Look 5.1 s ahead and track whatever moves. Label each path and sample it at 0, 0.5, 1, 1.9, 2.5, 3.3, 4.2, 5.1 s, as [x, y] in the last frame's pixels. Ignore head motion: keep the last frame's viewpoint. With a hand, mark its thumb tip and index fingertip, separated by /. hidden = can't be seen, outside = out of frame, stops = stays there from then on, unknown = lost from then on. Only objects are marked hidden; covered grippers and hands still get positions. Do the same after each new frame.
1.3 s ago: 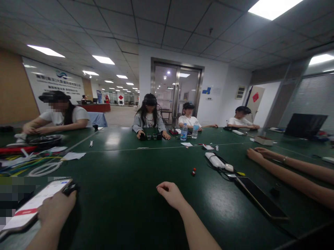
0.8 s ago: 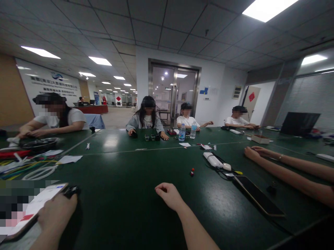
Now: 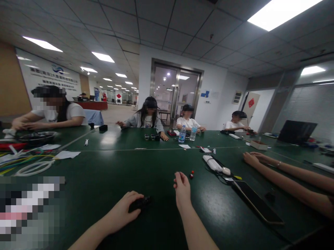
tiny metallic plug piece: [175, 174] [174, 174] [174, 174] [174, 176] [175, 176] [175, 177] [146, 200] hidden
right hand: [178, 173]/[178, 172] [177, 173]/[176, 172] [176, 174]/[177, 172] [176, 175]/[175, 175] [177, 175]/[175, 177] [177, 176]/[175, 177] [149, 205]/[145, 202] [155, 192]/[153, 189]

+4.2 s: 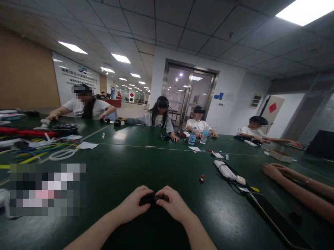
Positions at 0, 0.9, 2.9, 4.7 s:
small black device: [149, 199] [151, 198] [90, 175] [102, 176]
left hand: [150, 206]/[155, 196] [148, 206]/[157, 198] [88, 176]/[88, 172] [111, 179]/[110, 175]
right hand: [159, 203]/[155, 199] [165, 190]/[163, 187] stops

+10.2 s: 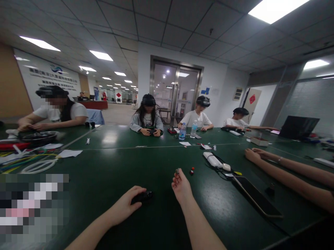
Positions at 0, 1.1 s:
tiny metallic plug piece: [176, 172] [153, 185]
right hand: [179, 169]/[176, 172] [155, 188]/[154, 183]

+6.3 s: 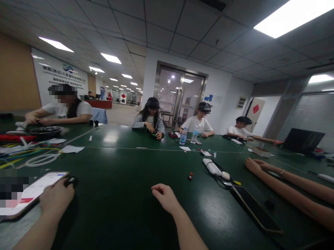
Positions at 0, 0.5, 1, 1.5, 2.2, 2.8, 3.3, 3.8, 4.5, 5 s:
small black device: hidden hidden [79, 180] [140, 198] stops
right hand: [154, 191]/[152, 188] [154, 191]/[152, 188] [154, 191]/[151, 188] [146, 207]/[145, 197] [173, 172]/[172, 170] stops

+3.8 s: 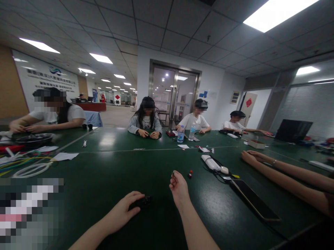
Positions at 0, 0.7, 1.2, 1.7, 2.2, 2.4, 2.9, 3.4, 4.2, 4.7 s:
tiny metallic plug piece: [173, 174] [174, 172] [174, 174] [172, 175] [145, 197] [146, 198] hidden hidden hidden hidden
right hand: [175, 173]/[174, 172] [176, 171]/[174, 172] [175, 172]/[174, 171] [175, 173]/[172, 175] [147, 201]/[145, 195] [148, 204]/[145, 198] [146, 207]/[143, 202] [146, 206]/[142, 202] [146, 206]/[142, 203] [147, 201]/[144, 201]

